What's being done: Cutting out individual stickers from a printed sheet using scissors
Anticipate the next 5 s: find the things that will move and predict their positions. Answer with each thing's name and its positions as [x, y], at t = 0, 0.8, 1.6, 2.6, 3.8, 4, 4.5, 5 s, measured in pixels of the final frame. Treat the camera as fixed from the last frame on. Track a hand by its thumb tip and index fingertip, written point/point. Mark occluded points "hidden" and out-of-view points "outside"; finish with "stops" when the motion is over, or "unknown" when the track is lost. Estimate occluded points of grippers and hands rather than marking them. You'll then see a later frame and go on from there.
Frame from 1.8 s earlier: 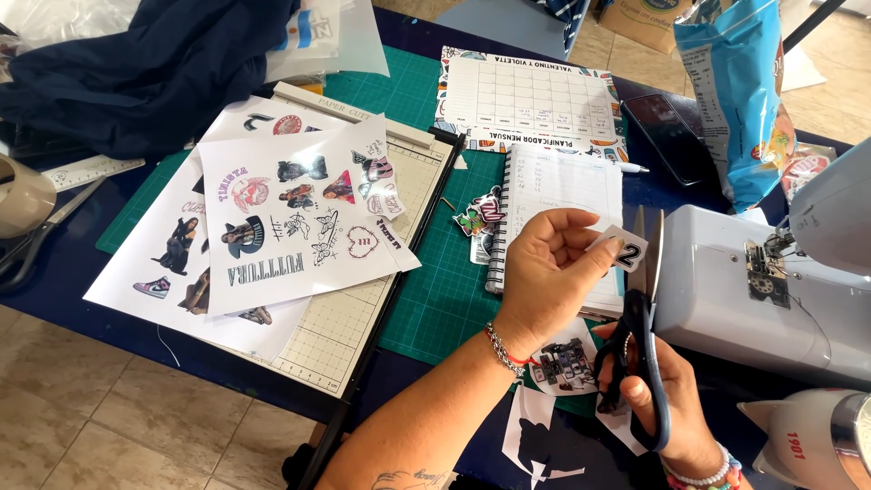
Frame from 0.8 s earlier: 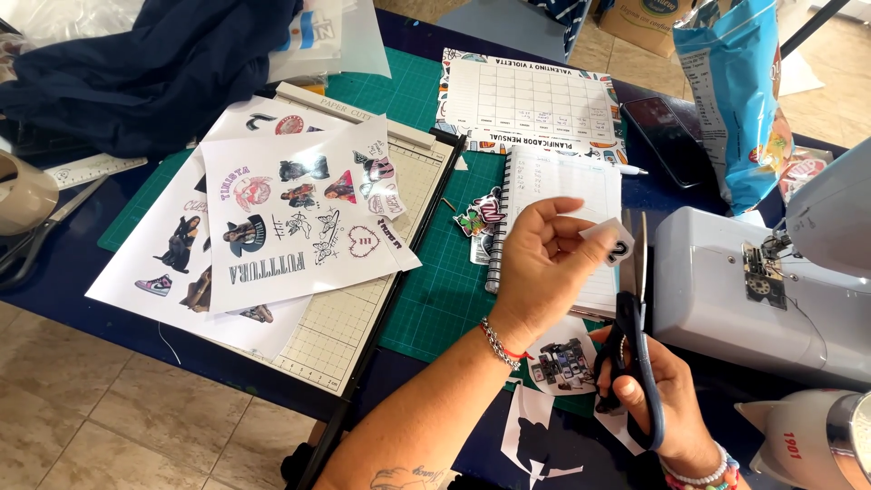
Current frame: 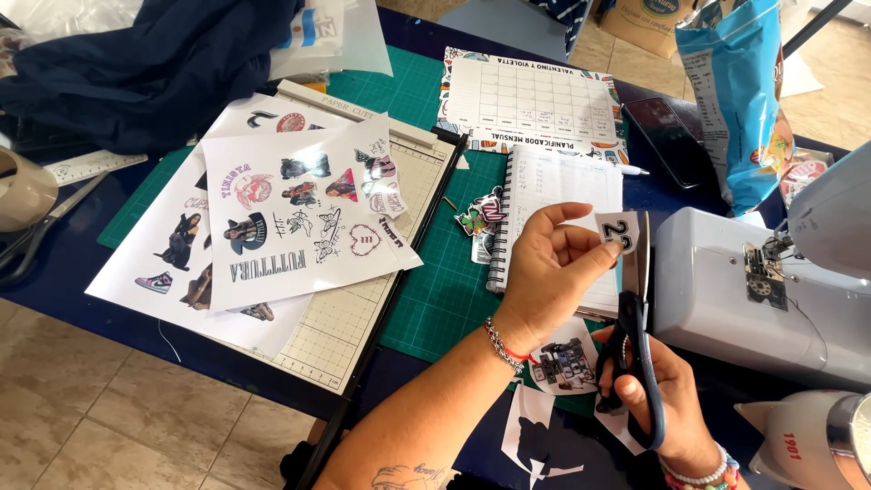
number 22 sticker: [618, 234] [616, 229] [636, 250] [625, 246] [639, 257] [642, 258] [642, 256] [632, 251]
left hand: [616, 247]/[591, 214] [607, 239]/[587, 210] [628, 259]/[609, 230] [609, 245]/[591, 215] [630, 266]/[623, 234] [634, 270]/[626, 240] [633, 267]/[621, 239] [621, 254]/[610, 231]

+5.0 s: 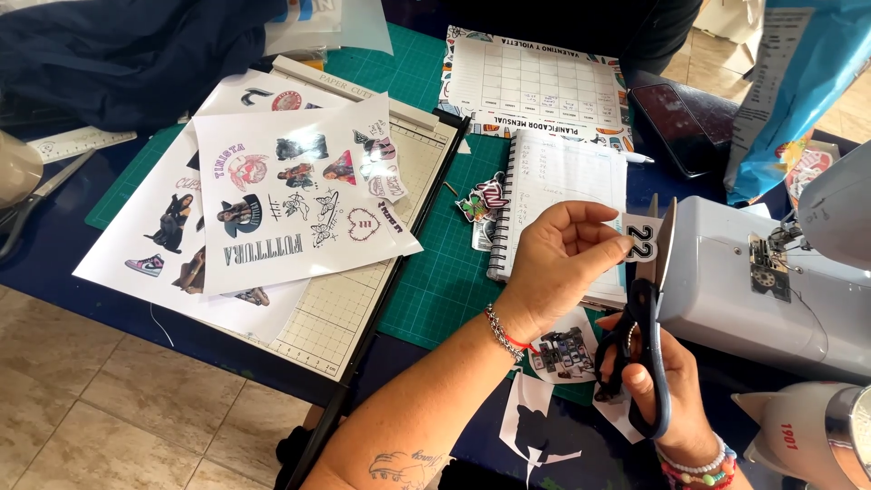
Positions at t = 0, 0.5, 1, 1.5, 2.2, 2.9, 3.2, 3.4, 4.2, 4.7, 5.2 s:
number 22 sticker: [640, 240] [634, 235] [635, 238] [645, 252] [640, 241] [626, 234] [623, 232] [630, 244] [620, 243] [620, 240] [649, 248]
left hand: [628, 243]/[617, 219] [621, 236]/[608, 214] [636, 249]/[624, 229] [643, 263]/[631, 240] [630, 246]/[617, 220] [615, 230]/[596, 205] [613, 227]/[593, 199] [622, 235]/[602, 206] [618, 227]/[591, 193] [618, 226]/[589, 193] [638, 254]/[623, 222]

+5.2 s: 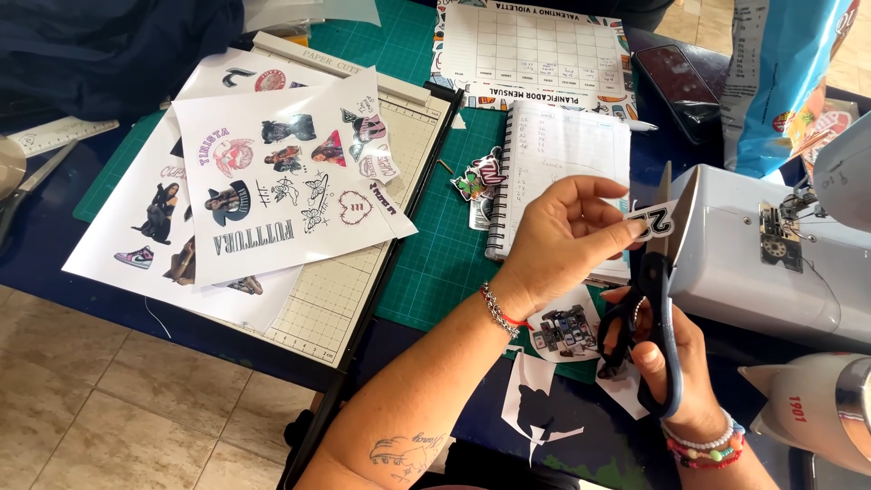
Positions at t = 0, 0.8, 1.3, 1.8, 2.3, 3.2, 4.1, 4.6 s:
scissors with dark blue handles: [655, 275] [658, 274] [655, 275] [647, 275] [651, 275] [652, 277] [642, 281] [673, 336]
number 22 sticker: [652, 222] [663, 223] [651, 218] [637, 211] [642, 223] [640, 216] [627, 207] [505, 137]
left hand: [640, 229]/[625, 196] [648, 239]/[643, 208] [632, 219]/[620, 190] [620, 205]/[605, 179] [641, 229]/[625, 195] [634, 220]/[617, 186] [621, 205]/[613, 189] [497, 135]/[494, 127]
right hand: [642, 349]/[609, 299] [645, 345]/[614, 299] [640, 344]/[611, 302] [633, 346]/[606, 306] [636, 347]/[607, 297] [639, 350]/[607, 303] [631, 352]/[600, 310] [715, 427]/[618, 362]

